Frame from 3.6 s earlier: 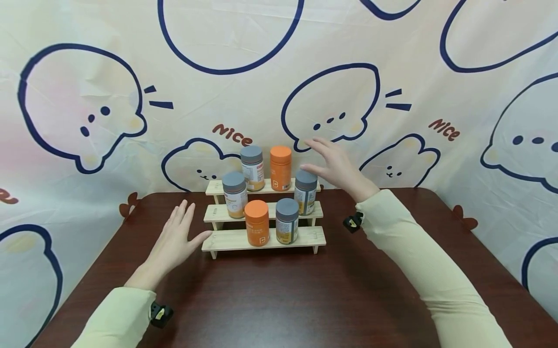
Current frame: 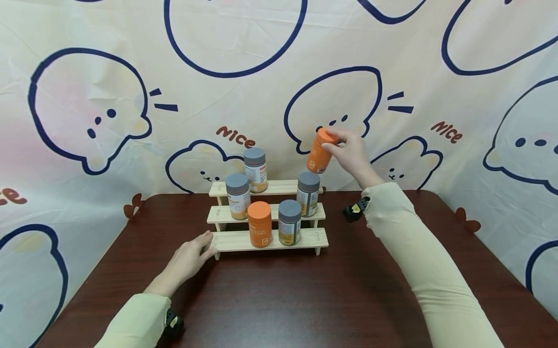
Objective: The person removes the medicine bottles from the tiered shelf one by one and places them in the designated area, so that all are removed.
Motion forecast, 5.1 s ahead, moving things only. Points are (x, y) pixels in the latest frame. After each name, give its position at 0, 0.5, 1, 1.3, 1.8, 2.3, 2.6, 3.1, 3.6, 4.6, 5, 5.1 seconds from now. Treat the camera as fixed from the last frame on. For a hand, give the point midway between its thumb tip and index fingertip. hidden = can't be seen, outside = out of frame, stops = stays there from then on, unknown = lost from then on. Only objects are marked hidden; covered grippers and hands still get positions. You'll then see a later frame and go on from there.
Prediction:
orange medicine bottle: (323, 151) (341, 166) (346, 190) (346, 199) (344, 206) (346, 208) (346, 206) (348, 202) stops
right hand: (318, 136) (337, 153) (342, 178) (342, 188) (338, 196) (338, 197) unknown

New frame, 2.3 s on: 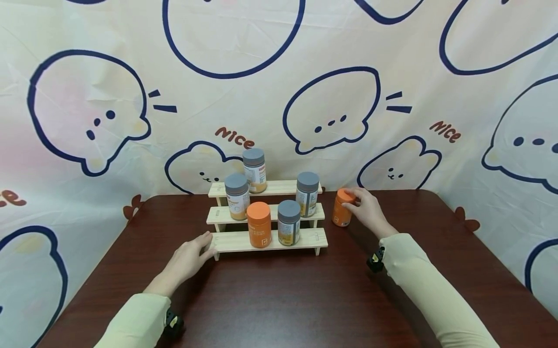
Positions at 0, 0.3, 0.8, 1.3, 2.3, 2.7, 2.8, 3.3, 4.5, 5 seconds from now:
gray-capped bottle with white and orange label: (255, 170) (255, 170) (255, 170) (255, 170) (255, 170) (255, 170) (255, 170) (255, 171) (261, 167) (279, 156)

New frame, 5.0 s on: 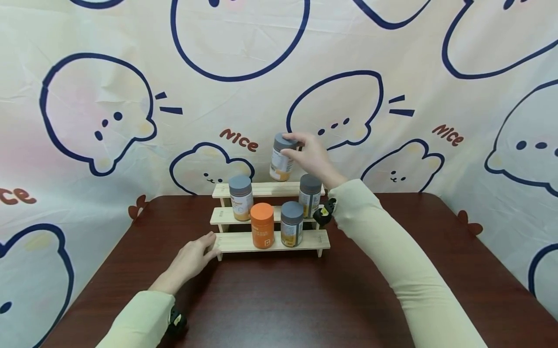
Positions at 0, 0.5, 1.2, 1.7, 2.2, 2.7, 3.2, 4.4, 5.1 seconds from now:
gray-capped bottle with white and orange label: (282, 158) (308, 146) (350, 151) (370, 169) (376, 193) (369, 208) stops
right hand: (276, 143) (305, 131) (350, 137) (369, 155) (373, 181) (365, 197) (363, 200) (352, 181) (313, 184)

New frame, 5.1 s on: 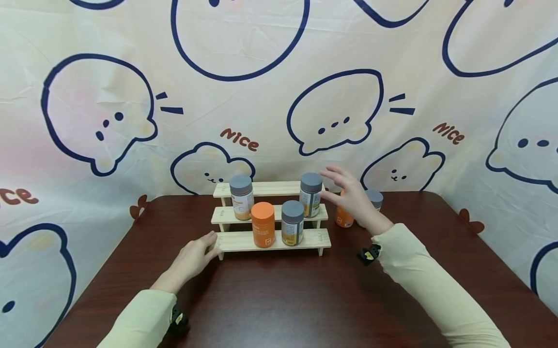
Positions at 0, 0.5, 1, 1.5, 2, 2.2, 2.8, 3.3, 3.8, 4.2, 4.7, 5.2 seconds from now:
gray-capped bottle with white and yellow label: (310, 195) (310, 195) (309, 195) (309, 195) (313, 193) (317, 190) (345, 173) (376, 167) (400, 175) (401, 191) (396, 206) (390, 210)
right hand: (313, 183) (303, 188) (302, 187) (302, 187) (305, 185) (310, 181) (340, 164) (373, 157) (396, 163) (398, 181) (391, 195) (386, 201)

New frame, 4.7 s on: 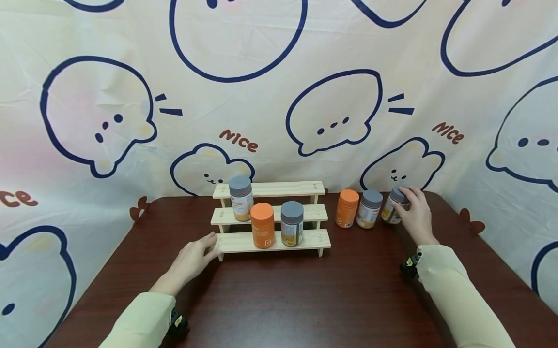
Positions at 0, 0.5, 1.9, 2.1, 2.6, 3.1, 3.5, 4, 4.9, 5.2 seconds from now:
right hand: (391, 195) (386, 201) (372, 184) (362, 180) (332, 173) (294, 178) (267, 175) (239, 189) (227, 190) (228, 189)

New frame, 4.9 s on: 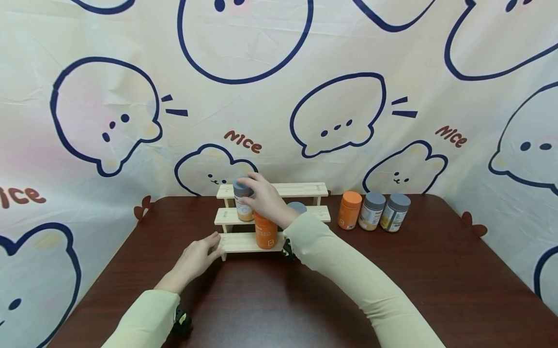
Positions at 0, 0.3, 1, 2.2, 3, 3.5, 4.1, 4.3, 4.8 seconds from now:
gray-capped bottle with white and orange label: (244, 199) (244, 199) (247, 200) (298, 172) (346, 192) (355, 215) (357, 227) stops
right hand: (232, 190) (232, 189) (236, 190) (291, 162) (341, 183) (350, 205) (350, 218) stops

